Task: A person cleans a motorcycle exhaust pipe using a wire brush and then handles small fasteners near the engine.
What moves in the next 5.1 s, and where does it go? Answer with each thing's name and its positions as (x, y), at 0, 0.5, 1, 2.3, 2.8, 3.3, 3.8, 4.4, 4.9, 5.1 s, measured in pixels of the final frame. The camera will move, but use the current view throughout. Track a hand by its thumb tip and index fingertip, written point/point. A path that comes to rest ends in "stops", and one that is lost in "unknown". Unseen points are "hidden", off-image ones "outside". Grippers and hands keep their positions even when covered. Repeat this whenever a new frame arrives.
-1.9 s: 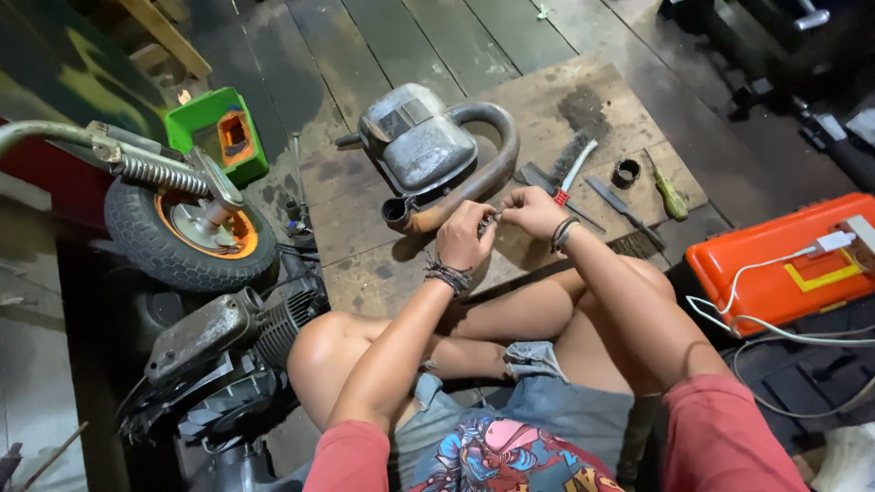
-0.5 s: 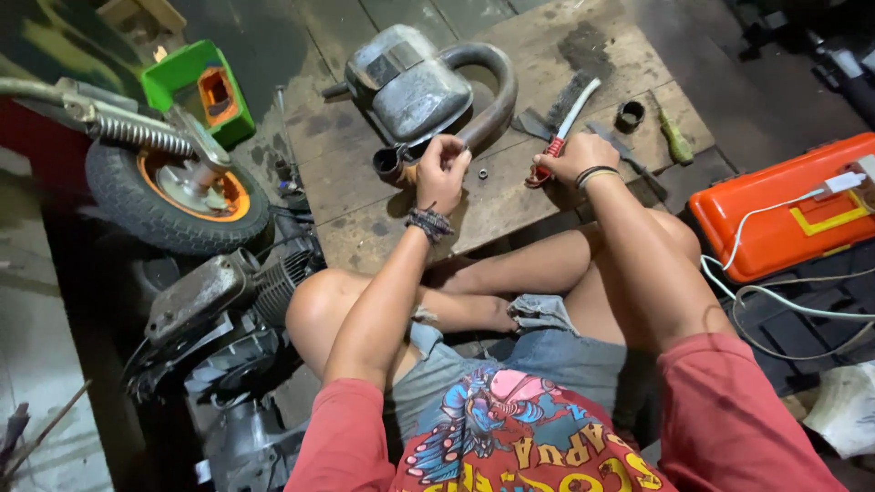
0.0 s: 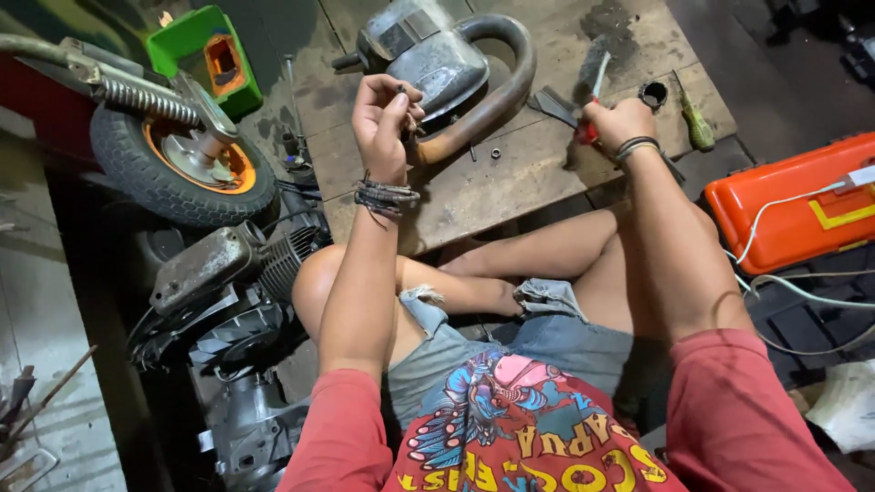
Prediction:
red-handled wire brush: (595, 96) (555, 95) (525, 97) (493, 43) stops
metal exhaust muffler with curved pipe: (440, 75) (440, 75) (440, 75) (445, 52) (423, 66) stops
small metal fastener: (402, 90) (351, 90) (352, 99) hidden hidden hidden (462, 125) (447, 132) stops
tiny thin wire brush: (473, 153) (473, 153) (473, 153) hidden (468, 165) (520, 69) (475, 122) (464, 130) (479, 131) (474, 137)
left hand: (400, 99)/(397, 87) (348, 96)/(348, 90) (351, 106)/(353, 104) (362, 65)/(379, 68) (361, 107)/(372, 112) (394, 61)/(397, 50) (463, 128)/(466, 121) (448, 132)/(448, 129) stops
right hand: (589, 110)/(602, 134) (568, 99)/(582, 120) (496, 131)/(514, 120) (468, 141)/(478, 142) (478, 174)/(489, 166) (529, 87)/(527, 74) (489, 131)/(483, 121) (477, 138)/(471, 128) (493, 136)/(489, 127) (489, 142)/(486, 132)

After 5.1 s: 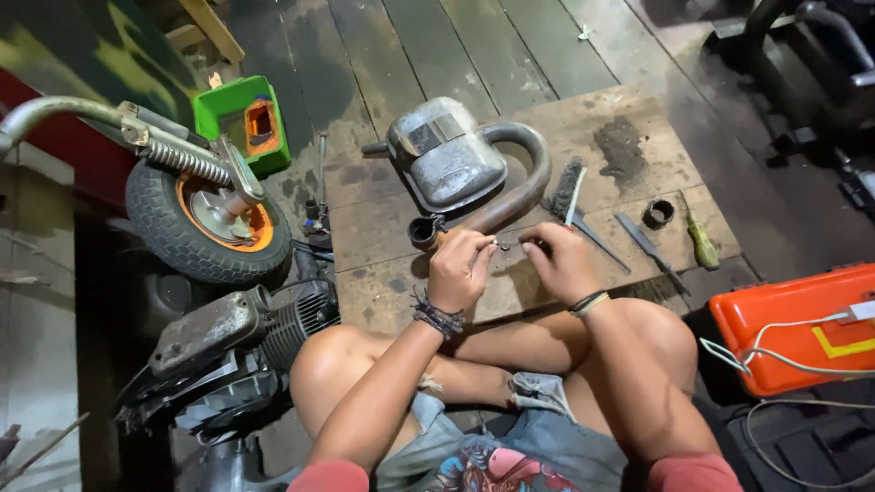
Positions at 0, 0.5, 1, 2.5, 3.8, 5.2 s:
small metal fastener: (494, 241) (497, 243) (491, 243) (484, 233) stops
tiny thin wire brush: (511, 243) (509, 241) (511, 238) (514, 233) (508, 213) (500, 223)
left hand: (495, 242)/(497, 239) (499, 245)/(499, 241) (493, 246)/(492, 243) (483, 236)/(484, 233) (479, 229)/(481, 222) (478, 230)/(477, 229)
right hand: (524, 248)/(522, 239) (519, 248)/(516, 239) (525, 241)/(517, 237) (529, 234)/(521, 231) (526, 211)/(516, 208) (517, 220)/(511, 219)

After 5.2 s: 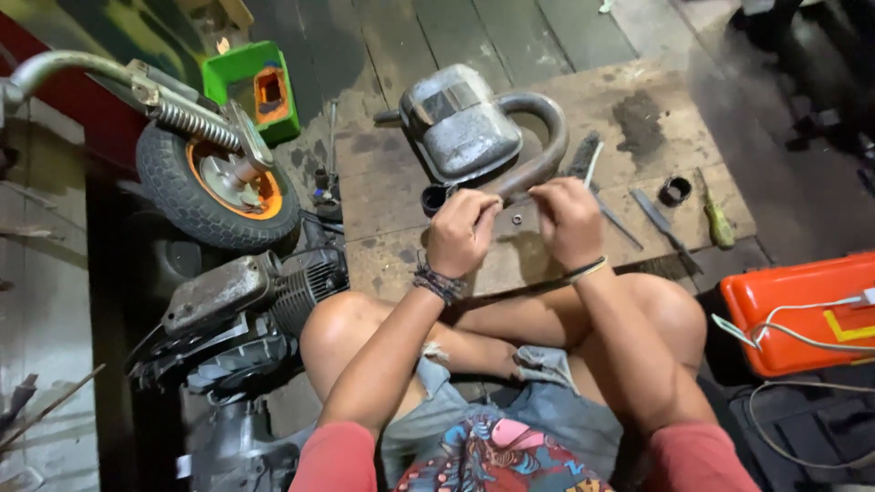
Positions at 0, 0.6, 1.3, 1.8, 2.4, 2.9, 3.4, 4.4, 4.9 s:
left hand: (498, 203)/(498, 201) (504, 208)/(505, 201) (496, 208)/(496, 205) (499, 212)/(500, 209) (500, 215)/(500, 213) (504, 206)/(501, 199) (502, 210)/(492, 192) (509, 213)/(504, 184) (498, 212)/(494, 182)

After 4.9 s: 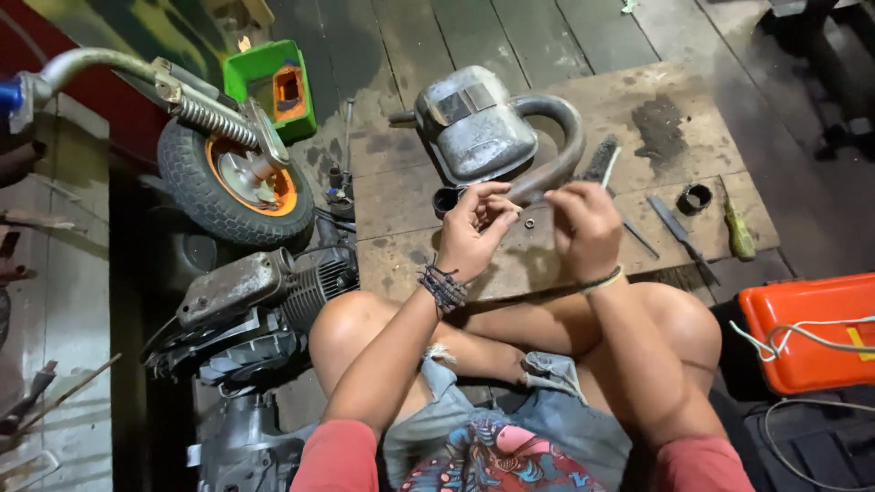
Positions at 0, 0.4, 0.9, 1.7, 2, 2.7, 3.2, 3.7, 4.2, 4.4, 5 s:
tiny thin wire brush: (537, 200) (544, 195) (528, 206) (536, 195) (531, 202) (528, 213) (531, 211) (553, 193) (557, 202) (541, 221) (546, 222)
left hand: (513, 213)/(508, 183) (509, 208)/(515, 192) (515, 212)/(517, 206) (502, 205)/(502, 195) (512, 214)/(509, 206) (516, 219)/(509, 196) (513, 216)/(504, 192) (510, 214)/(501, 187) (507, 204)/(504, 174) (512, 212)/(508, 177) (526, 218)/(526, 209)
right hand: (556, 201)/(546, 197) (566, 196)/(556, 193) (547, 206)/(534, 202) (561, 195)/(547, 191) (557, 200)/(541, 198) (546, 213)/(535, 209) (555, 212)/(543, 206) (577, 200)/(565, 192) (544, 209)/(545, 185) (524, 217)/(522, 205) (528, 212)/(528, 207)

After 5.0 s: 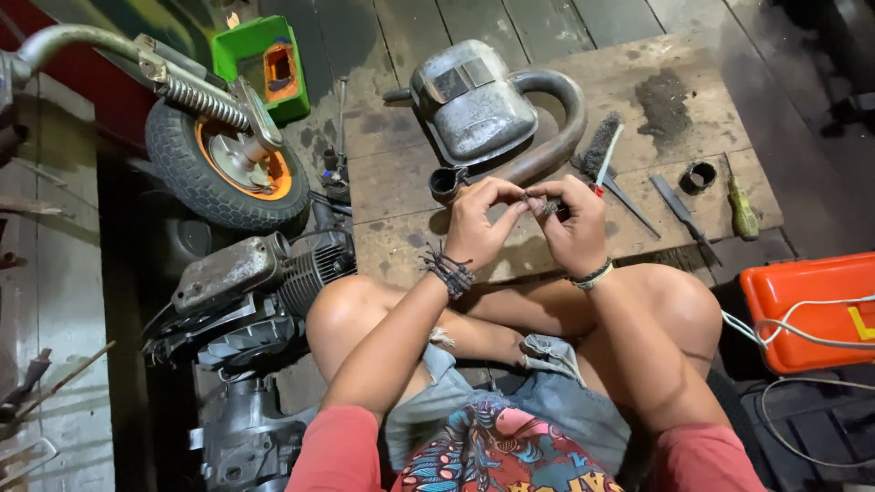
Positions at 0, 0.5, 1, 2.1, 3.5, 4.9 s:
tiny thin wire brush: (545, 208) (532, 190) (541, 184) (540, 195) stops
right hand: (528, 198)/(527, 192) (546, 184)/(538, 187) (557, 181)/(555, 191) (551, 193)/(551, 200) stops

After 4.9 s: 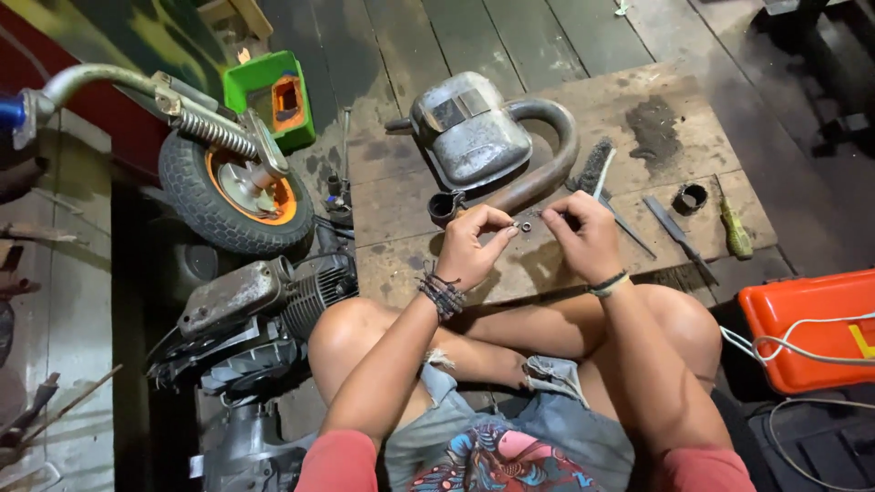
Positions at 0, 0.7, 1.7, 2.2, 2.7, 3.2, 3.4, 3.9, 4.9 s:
small metal fastener: (515, 225) (515, 221) (512, 227) (516, 228) (513, 225) (513, 223) (511, 224) (507, 217) (505, 207)
tiny thin wire brush: (535, 215) (529, 219) (529, 219) (527, 228) (536, 218) (537, 217) (519, 227) (539, 202) (544, 198)
left hand: (513, 232)/(512, 228) (512, 226)/(500, 206) (511, 231)/(502, 219) (516, 232)/(507, 221) (514, 232)/(506, 216) (517, 230)/(510, 209) (511, 229)/(516, 209) (507, 221)/(512, 202) (504, 211)/(493, 186)
right hand: (547, 213)/(546, 217) (540, 216)/(541, 222) (537, 216)/(540, 216) (533, 224)/(534, 229) (550, 216)/(549, 220) (547, 215)/(551, 216) (528, 228)/(533, 226) (552, 206)/(557, 203) (554, 204)/(565, 206)

